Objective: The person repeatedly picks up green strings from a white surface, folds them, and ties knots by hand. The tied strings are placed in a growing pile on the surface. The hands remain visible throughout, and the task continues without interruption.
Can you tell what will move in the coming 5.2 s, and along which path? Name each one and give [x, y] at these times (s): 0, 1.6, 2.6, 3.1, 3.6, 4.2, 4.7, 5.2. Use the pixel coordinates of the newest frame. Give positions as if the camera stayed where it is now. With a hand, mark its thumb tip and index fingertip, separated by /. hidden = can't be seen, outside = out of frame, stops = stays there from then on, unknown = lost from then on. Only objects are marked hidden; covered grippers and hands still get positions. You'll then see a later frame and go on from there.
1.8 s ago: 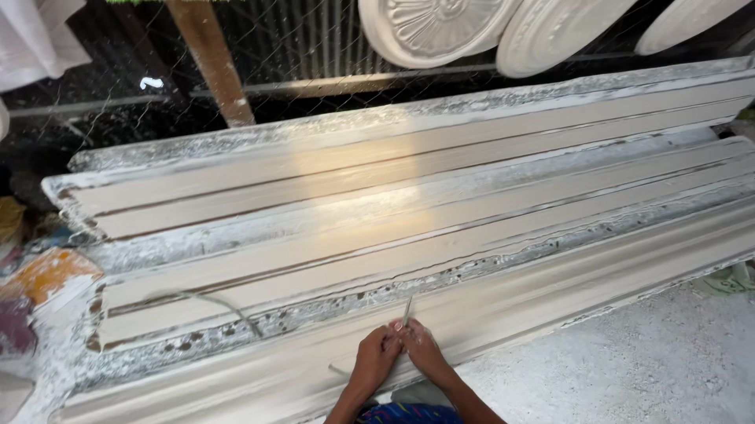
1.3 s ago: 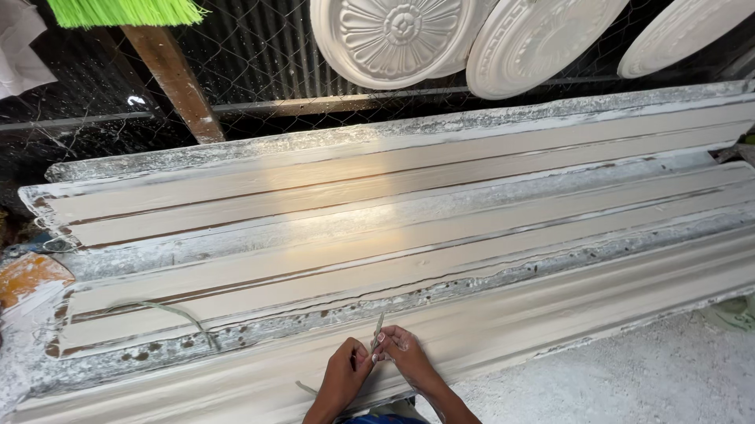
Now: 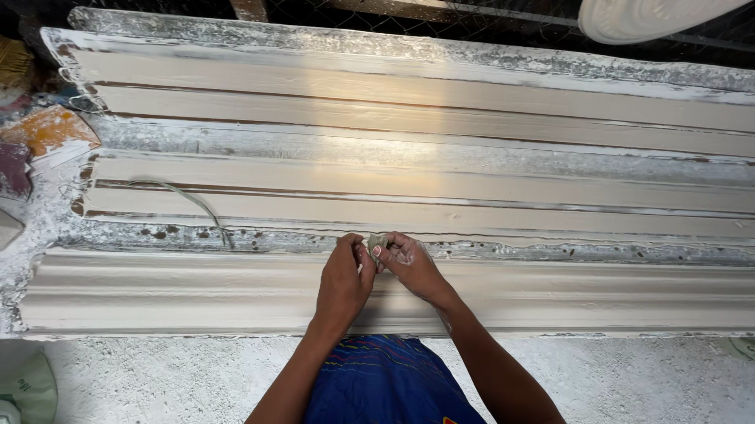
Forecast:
green string: [375, 244] [525, 217] [336, 253] [344, 250] [537, 255] [346, 237] [343, 243] [519, 225]
green string: hidden hidden hidden hidden [262, 231] [193, 194] stops
thin green string: hidden [317, 219] [276, 211] stops
left hand: [368, 251]/[361, 235] [276, 208]/[276, 211] [330, 243]/[333, 225] [330, 242]/[336, 237] [263, 195]/[270, 194] [327, 235]/[331, 222] [333, 232]/[335, 227] [285, 200]/[287, 200]
right hand: [376, 250]/[373, 247] [554, 213]/[544, 215] [345, 242]/[340, 238] [362, 229]/[362, 235] [566, 251]/[565, 251] [346, 227]/[348, 224] [342, 232]/[344, 232] [553, 230]/[537, 228]

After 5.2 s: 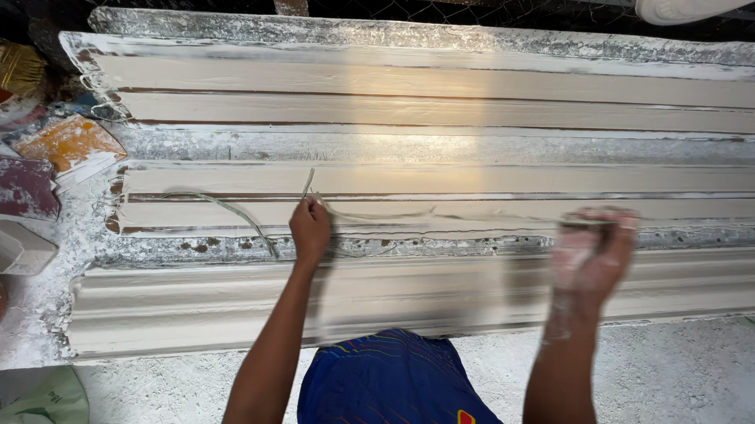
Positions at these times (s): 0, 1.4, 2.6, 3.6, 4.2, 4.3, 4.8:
green string: [584, 223] [400, 242] [417, 234] [400, 253] [399, 239] [402, 237] [400, 245]
green string: [348, 216] [332, 219] stops
left hand: [318, 202]/[319, 201] [396, 260]/[401, 275] [393, 260]/[393, 258] [391, 252]/[395, 254] [392, 240]/[396, 238] [394, 244]/[398, 237] [396, 248]/[399, 252]
right hand: [623, 226]/[605, 225] [413, 231]/[393, 235] [408, 241]/[392, 240] [401, 255]/[404, 245] [402, 242]/[409, 239] [404, 238]/[411, 238] [403, 247]/[402, 240]

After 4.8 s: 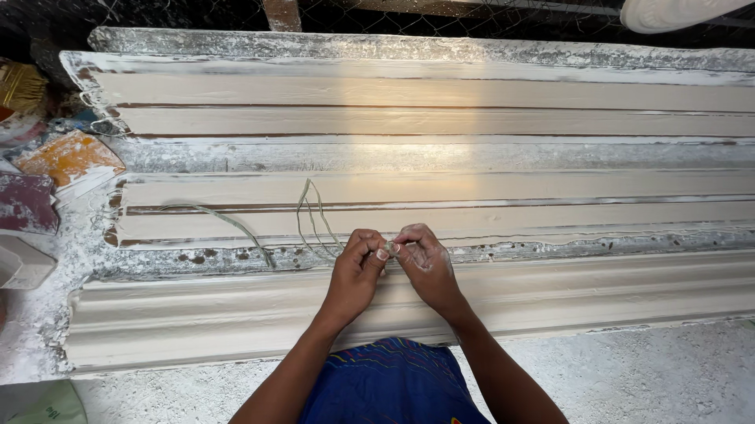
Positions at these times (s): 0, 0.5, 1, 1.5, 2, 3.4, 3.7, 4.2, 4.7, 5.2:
green string: [390, 247] [389, 244] [406, 246] [398, 236] [416, 257] [482, 233] [486, 226] [470, 239] [456, 244] [470, 238]
left hand: [386, 251]/[389, 254] [388, 244]/[389, 251] [400, 253]/[400, 242] [386, 245]/[393, 249] [405, 267]/[413, 268] [459, 225]/[451, 231] [452, 227]/[464, 234] [456, 242]/[449, 248] [430, 232]/[435, 232] [457, 241]/[464, 246]
right hand: [394, 250]/[392, 242] [396, 250]/[395, 244] [412, 244]/[410, 238] [405, 248]/[400, 253] [429, 252]/[419, 258] [491, 234]/[494, 234] [489, 218]/[490, 221] [472, 230]/[475, 230] [467, 240]/[473, 239] [477, 236]/[480, 231]

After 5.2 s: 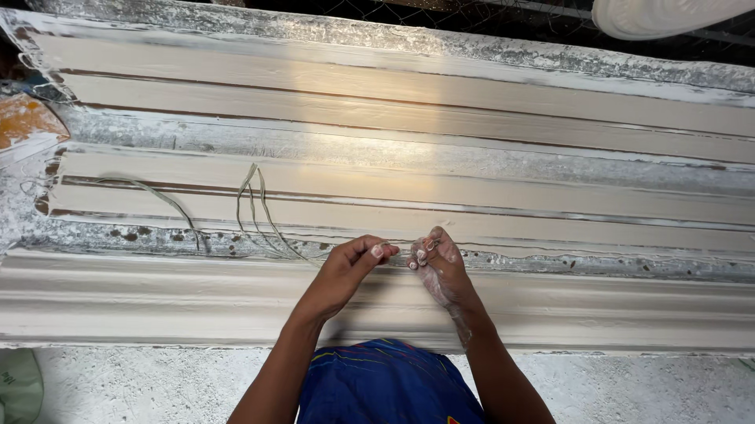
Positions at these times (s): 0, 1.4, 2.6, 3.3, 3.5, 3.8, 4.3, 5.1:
green string: [403, 249] [352, 192] stops
green string: [271, 221] [270, 221] [399, 241] [399, 249] [389, 263] [368, 253] [410, 224] [400, 273]
left hand: [389, 251]/[400, 256] [291, 255]/[296, 238] [391, 260]/[401, 272] [382, 249]/[379, 223] [369, 269]/[386, 257] [360, 252]/[364, 247] [385, 268]/[389, 260] [388, 280]/[395, 274]
right hand: [424, 246]/[428, 241] [417, 240]/[413, 234] [421, 224]/[405, 227] [400, 238]/[390, 244] [387, 262]/[386, 263] [421, 245]/[408, 239] [396, 243]/[386, 242] [399, 271]/[400, 267]

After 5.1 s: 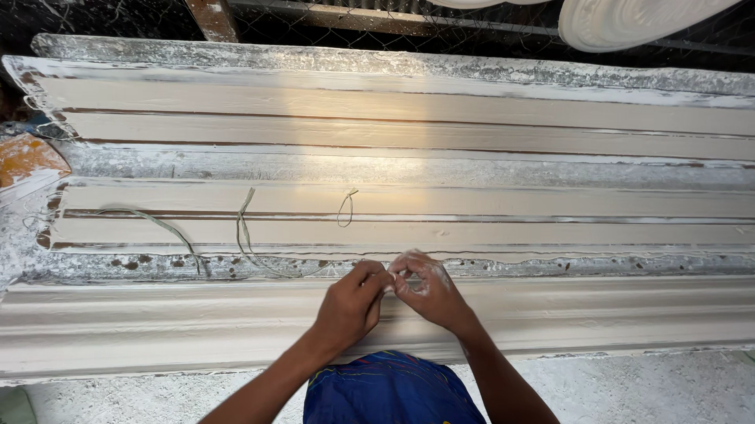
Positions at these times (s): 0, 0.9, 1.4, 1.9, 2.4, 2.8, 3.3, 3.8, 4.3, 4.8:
green string: [393, 279] [392, 269] [387, 259] [394, 263] [408, 261] [409, 269] [410, 276] [393, 260] [379, 254] [388, 270]
left hand: [383, 288]/[389, 282] [391, 275]/[391, 266] [384, 265]/[388, 263] [391, 262]/[391, 263] [404, 265]/[405, 256] [400, 272]/[406, 271] [392, 285]/[388, 307] [373, 275]/[388, 275] [354, 249]/[373, 249] [386, 296]/[384, 295]
right hand: [395, 281]/[395, 276] [394, 267]/[403, 267] [393, 263]/[388, 257] [397, 262]/[396, 260] [414, 256]/[411, 254] [408, 269]/[400, 261] [430, 280]/[428, 288] [427, 254]/[417, 251] [416, 251]/[422, 254] [410, 249]/[418, 248]

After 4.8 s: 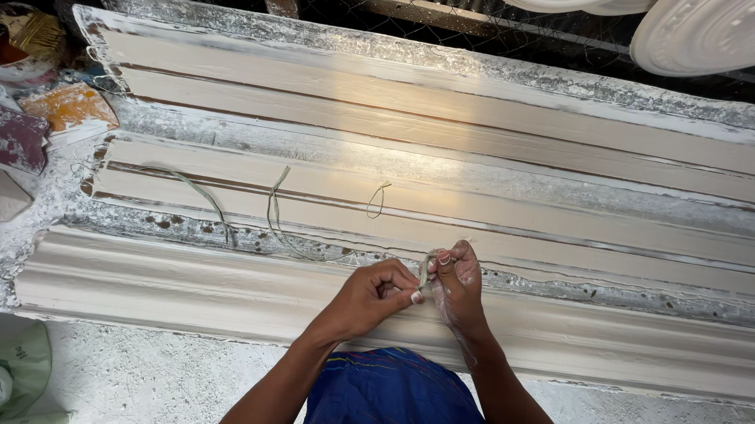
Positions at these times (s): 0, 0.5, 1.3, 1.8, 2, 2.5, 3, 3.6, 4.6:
green string: [425, 273] [434, 272] [425, 263] [376, 199] stops
green string: [269, 219] [269, 219] [269, 219] [269, 219] [277, 214] [256, 205] [319, 257] [314, 260] [304, 243]
left hand: [416, 298]/[413, 297] [402, 278]/[416, 286] [398, 267]/[405, 271] [341, 235]/[344, 231] [291, 222]/[279, 223] [258, 216]/[252, 217] [339, 281]/[343, 268] [336, 274]/[352, 271] [307, 270]/[320, 245]
right hand: [445, 255]/[451, 255] [451, 257]/[455, 260] [449, 255]/[450, 254] [464, 266]/[459, 256] [453, 272]/[449, 263] [415, 270]/[409, 264] [371, 233]/[356, 230] [389, 247]/[379, 260] [342, 257]/[343, 263]

